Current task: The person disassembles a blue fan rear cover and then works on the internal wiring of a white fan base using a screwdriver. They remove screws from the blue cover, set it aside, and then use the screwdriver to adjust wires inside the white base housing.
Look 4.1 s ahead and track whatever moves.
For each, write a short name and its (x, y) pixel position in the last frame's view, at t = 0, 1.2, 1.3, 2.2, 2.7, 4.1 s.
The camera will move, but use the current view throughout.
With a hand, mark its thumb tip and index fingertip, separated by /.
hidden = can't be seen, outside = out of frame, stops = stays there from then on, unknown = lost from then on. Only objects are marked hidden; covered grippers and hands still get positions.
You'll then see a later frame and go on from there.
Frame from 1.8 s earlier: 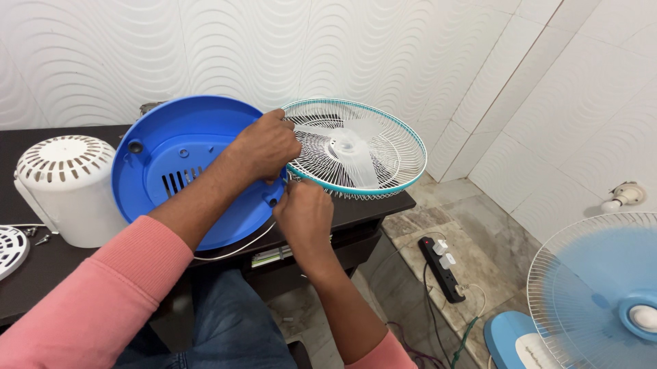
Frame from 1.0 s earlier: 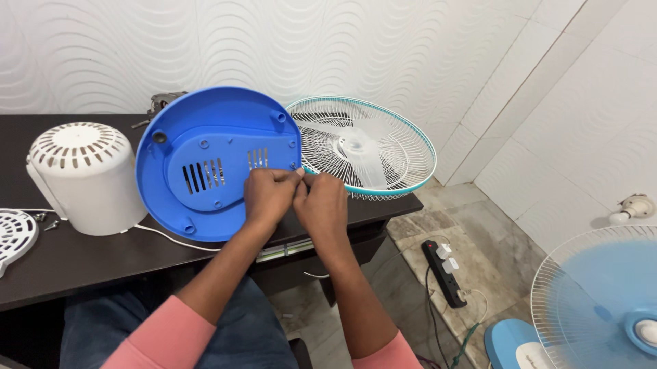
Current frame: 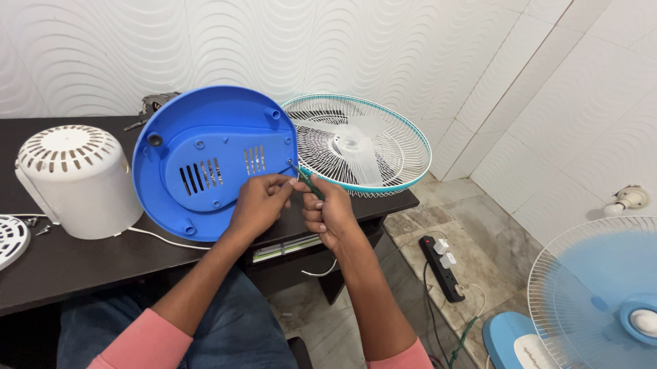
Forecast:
green-handled screwdriver: (307, 180) (307, 169) (307, 170) (302, 167) (304, 168) (296, 164)
left hand: (293, 183)/(295, 184) (292, 209)/(292, 184) stops
right hand: (315, 176)/(297, 187) (306, 171)/(314, 173) (303, 171)/(310, 173) (298, 165)/(299, 163) (306, 163)/(308, 167) (300, 165)/(302, 163)

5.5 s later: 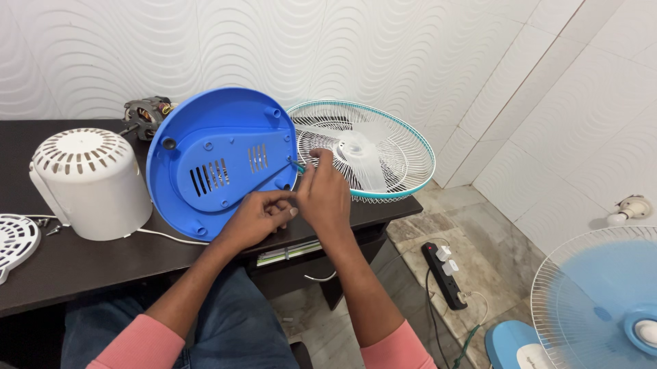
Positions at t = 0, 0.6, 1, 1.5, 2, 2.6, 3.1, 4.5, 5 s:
blue round plastic fan cover: (221, 164) (233, 161) (232, 160) (230, 160) (238, 155) stops
green-handled screwdriver: (301, 168) (307, 175) (315, 174) (315, 167) (317, 164) stops
left hand: (295, 213)/(296, 197) (291, 171)/(301, 183) (303, 159)/(305, 170) (304, 156)/(307, 165) (308, 153)/(310, 166) (309, 151)/(311, 161) (309, 159)/(316, 157) (313, 153)/(314, 160) (311, 153)/(314, 159)
right hand: (308, 166)/(314, 154) (302, 176)/(305, 172) (307, 172)/(310, 161) (320, 163)/(323, 177) (320, 171)/(320, 154) (324, 167)/(325, 153) stops

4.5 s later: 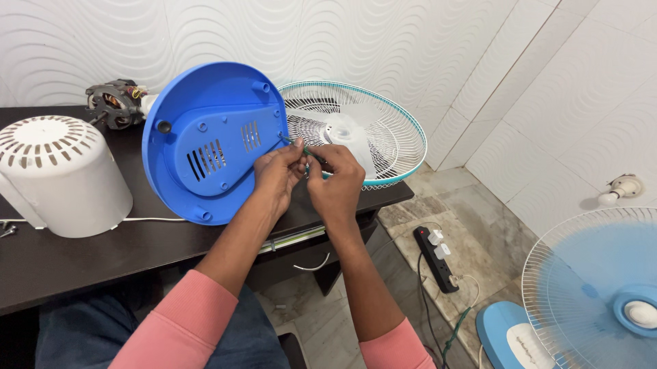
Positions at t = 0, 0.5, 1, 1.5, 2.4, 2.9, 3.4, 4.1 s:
blue round plastic fan cover: (215, 144) (215, 142) (213, 146) (212, 146) (215, 147) (177, 151) (187, 162) (181, 166)
green-handled screwdriver: (306, 151) (305, 149) (302, 151) (300, 152) (143, 149) (65, 156) (61, 180) (18, 173)
left hand: (300, 141)/(301, 148) (298, 141)/(301, 148) (294, 148)/(301, 145) (296, 150)/(302, 145) (181, 156)/(139, 164) (127, 151)/(74, 153) (109, 162)/(74, 172) (81, 154)/(54, 170)
right hand: (311, 156)/(310, 143) (313, 156)/(307, 144) (308, 158)/(309, 147) (307, 155)/(307, 153) (288, 140)/(292, 128) (269, 150)/(271, 143) (284, 155)/(282, 154) (279, 159)/(282, 157)

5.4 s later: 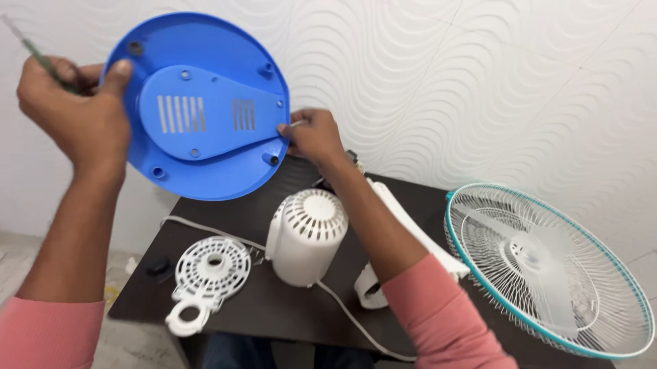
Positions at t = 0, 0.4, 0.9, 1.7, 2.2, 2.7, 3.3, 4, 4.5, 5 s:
blue round plastic fan cover: (197, 107) (298, 99) (244, 102) (138, 166) (155, 174) (149, 188) stops
green-handled screwdriver: (43, 59) (119, 58) (206, 56) (35, 168) (44, 159) (3, 166) (193, 276) (395, 262) (360, 264) (361, 281)
white fan stand housing with motor: (413, 234) (413, 234) (413, 234) (413, 234) (413, 234) (413, 234) (413, 234) (345, 234) (344, 222) (343, 230)
left hand: (124, 70)/(80, 82) (277, 93)/(283, 71) (209, 77)/(208, 70) (83, 170)/(59, 173) (83, 162)/(65, 174) (12, 165)/(47, 176) (189, 261)/(202, 224) (358, 246)/(343, 220) (337, 247)/(327, 224) (327, 248)/(324, 233)
right hand: (281, 125)/(283, 126) (301, 121)/(279, 112) (279, 126)/(266, 121) (170, 195)/(150, 195) (175, 294)/(161, 287) (186, 294)/(175, 290) (229, 301)/(233, 273) (388, 266)/(377, 272) (369, 271)/(366, 295) (357, 278)/(354, 293)

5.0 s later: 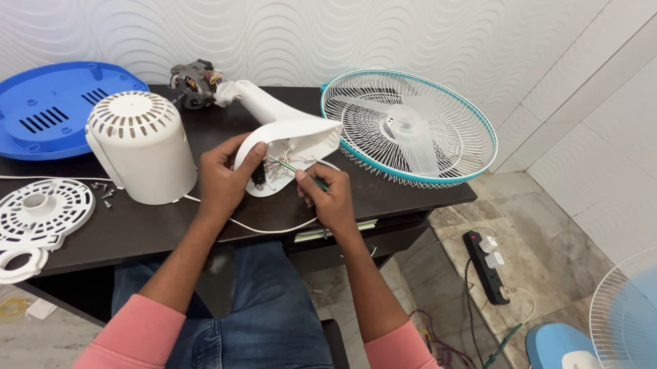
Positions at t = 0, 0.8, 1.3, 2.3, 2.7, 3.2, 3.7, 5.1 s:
green-handled screwdriver: (304, 175) (304, 172) (292, 172) (310, 87) (305, 106) (310, 107) (316, 107) (280, 181)
left hand: (262, 146)/(260, 135) (247, 144)/(259, 131) (259, 153)/(262, 128) (245, 155)/(251, 141) (242, 153)/(245, 140) (240, 148)/(247, 144) (245, 147)/(255, 147) (242, 144)/(256, 149)
right hand: (298, 171)/(300, 189) (301, 174)/(294, 174) (290, 173)/(284, 170) (287, 105)/(313, 108) (279, 122)/(315, 129) (286, 122)/(315, 130) (313, 120)/(314, 130) (273, 177)/(277, 167)

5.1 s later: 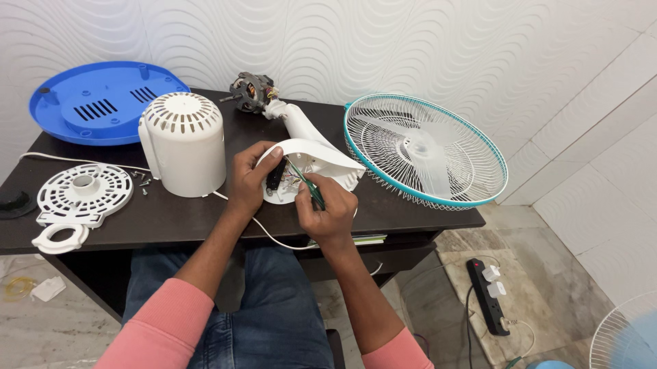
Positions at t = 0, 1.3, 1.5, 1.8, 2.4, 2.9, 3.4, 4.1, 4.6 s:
green-handled screwdriver: (309, 187) (291, 174) (297, 175) (298, 181) (292, 166) (302, 178) (308, 186) (301, 191) (302, 191)
left hand: (278, 150)/(288, 155) (281, 152)/(290, 150) (276, 152)/(289, 154) (271, 147)/(272, 170) (273, 146)/(282, 156) (288, 174)/(280, 180) (295, 169)/(302, 181) (283, 174)/(271, 132) (283, 166)/(281, 148)
right hand: (303, 183)/(308, 174) (294, 177)/(300, 181) (307, 170)/(295, 194) (302, 174)/(279, 180) (294, 193)/(298, 179) (297, 177)/(312, 160) (303, 185)/(311, 183) (304, 183)/(303, 205) (303, 184)/(304, 206)

